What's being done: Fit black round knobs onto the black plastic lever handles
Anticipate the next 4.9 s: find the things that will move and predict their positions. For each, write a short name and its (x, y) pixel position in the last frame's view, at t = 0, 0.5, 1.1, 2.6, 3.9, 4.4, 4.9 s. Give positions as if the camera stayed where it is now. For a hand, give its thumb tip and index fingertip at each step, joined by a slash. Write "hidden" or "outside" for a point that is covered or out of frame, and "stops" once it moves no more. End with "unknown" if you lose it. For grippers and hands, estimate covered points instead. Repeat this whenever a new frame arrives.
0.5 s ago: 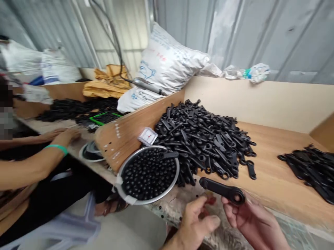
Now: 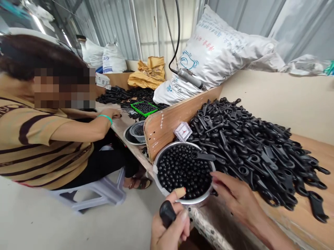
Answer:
black plastic lever handle: (168, 215) (173, 215) (251, 239) outside outside outside outside
left hand: (184, 206)/(183, 192) (188, 211)/(188, 205) (278, 248)/(270, 243) outside outside outside outside/(296, 249)
right hand: (213, 184)/(208, 178) (193, 166)/(189, 167) outside/(277, 243) outside (302, 237)/(285, 222) (298, 240)/(284, 232) outside

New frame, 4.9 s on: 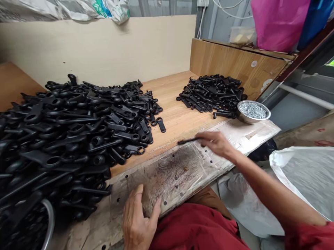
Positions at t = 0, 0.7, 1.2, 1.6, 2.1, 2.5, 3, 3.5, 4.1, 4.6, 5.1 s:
black plastic lever handle: (188, 141) (226, 115) hidden hidden hidden hidden hidden hidden hidden hidden hidden
black plastic lever handle: (161, 125) (161, 125) (161, 125) (166, 128) outside outside outside outside (119, 209) (133, 200) (132, 199)
black round knob: hidden hidden hidden hidden hidden hidden hidden hidden (118, 204) (138, 195) (132, 199)
left hand: (158, 198)/(144, 184) (154, 199)/(148, 187) (149, 205)/(146, 192) (139, 214)/(144, 203) outside/(150, 238) outside outside outside (121, 218)/(128, 210) (135, 207)/(142, 194) (130, 208)/(137, 191)
right hand: (197, 139)/(194, 138) (228, 115)/(229, 118) (168, 131)/(168, 127) (168, 133)/(169, 133) (134, 237)/outside outside outside outside (119, 209)/(117, 198) (137, 203)/(131, 206) (130, 207)/(126, 204)

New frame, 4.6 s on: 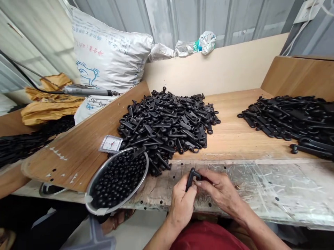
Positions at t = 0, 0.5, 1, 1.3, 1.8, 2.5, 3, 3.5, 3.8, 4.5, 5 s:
black plastic lever handle: (190, 180) (188, 179) (191, 183) (194, 184) (194, 185) (200, 176) (200, 178) (202, 175) (209, 181) (207, 184) (197, 195)
black round knob: (199, 177) (197, 177) (199, 182) (203, 185) (202, 186) (203, 177) (204, 179) (206, 176) hidden hidden hidden
left hand: (195, 184)/(200, 179) (190, 183)/(197, 175) (189, 191)/(191, 172) (191, 193)/(194, 174) (192, 192)/(193, 175) (194, 184)/(198, 169) (195, 185)/(200, 172) (195, 181)/(198, 166) (199, 184)/(205, 175) (198, 185)/(203, 178) (201, 194)/(197, 183)
right hand: (198, 181)/(192, 182) (195, 180)/(192, 178) (198, 186)/(193, 181) (202, 189)/(195, 184) (202, 190)/(196, 187) (203, 178)/(204, 180) (204, 176)/(207, 181) (206, 173)/(208, 180) (203, 156)/(199, 155) (200, 160)/(196, 155) (203, 198)/(199, 196)

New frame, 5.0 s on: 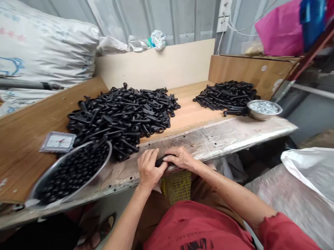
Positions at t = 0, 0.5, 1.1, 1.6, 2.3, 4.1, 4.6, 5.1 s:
black plastic lever handle: (161, 160) (228, 103) hidden hidden hidden hidden hidden hidden
black plastic lever handle: hidden hidden hidden hidden (141, 143) (111, 209) (157, 169) (163, 173)
black round knob: hidden hidden hidden hidden hidden (97, 168) (166, 161) (168, 165)
left hand: (164, 158)/(160, 150) (164, 154)/(159, 146) (162, 155)/(160, 153) (140, 159)/(150, 159) (135, 157)/(146, 164) (117, 205)/(127, 194) (164, 169)/(167, 171) (165, 175)/(169, 170)
right hand: (164, 159)/(161, 159) (225, 101)/(225, 100) (191, 129)/(190, 127) (153, 142)/(153, 143) (146, 147)/(149, 150) (94, 167)/(96, 167) (167, 160)/(165, 159) (168, 164)/(165, 164)

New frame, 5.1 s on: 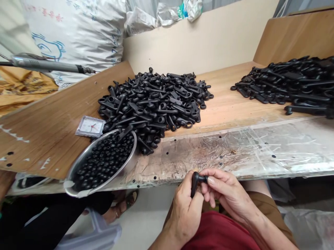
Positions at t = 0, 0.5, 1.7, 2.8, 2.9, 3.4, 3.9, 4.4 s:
black plastic lever handle: (195, 184) (195, 191) hidden (282, 100) (283, 99) (260, 95) hidden hidden
black round knob: (206, 179) (203, 191) hidden hidden hidden hidden hidden hidden
left hand: (198, 187)/(203, 182) (195, 194)/(198, 181) (193, 166)/(196, 169) (191, 162)/(188, 152) (191, 162)/(188, 152) (191, 163)/(189, 153) (190, 164)/(187, 153) (190, 165)/(188, 158)
right hand: (207, 179)/(200, 176) (203, 187)/(197, 188) (186, 145)/(181, 137) (295, 91)/(293, 97) (297, 90)/(297, 96) (268, 101)/(268, 99) (265, 107)/(264, 109) (278, 119)/(275, 120)

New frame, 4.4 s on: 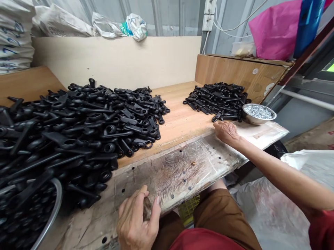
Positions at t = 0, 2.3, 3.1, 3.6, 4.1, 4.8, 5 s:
black plastic lever handle: hidden (135, 173) hidden hidden outside (163, 219) (171, 215)
black round knob: hidden hidden hidden outside outside (175, 219) (180, 211)
left hand: (153, 198)/(149, 191) outside unknown
right hand: (217, 127)/(215, 128) (141, 184)/(139, 175) outside outside outside (177, 221)/(166, 223) (178, 216)/(170, 211)

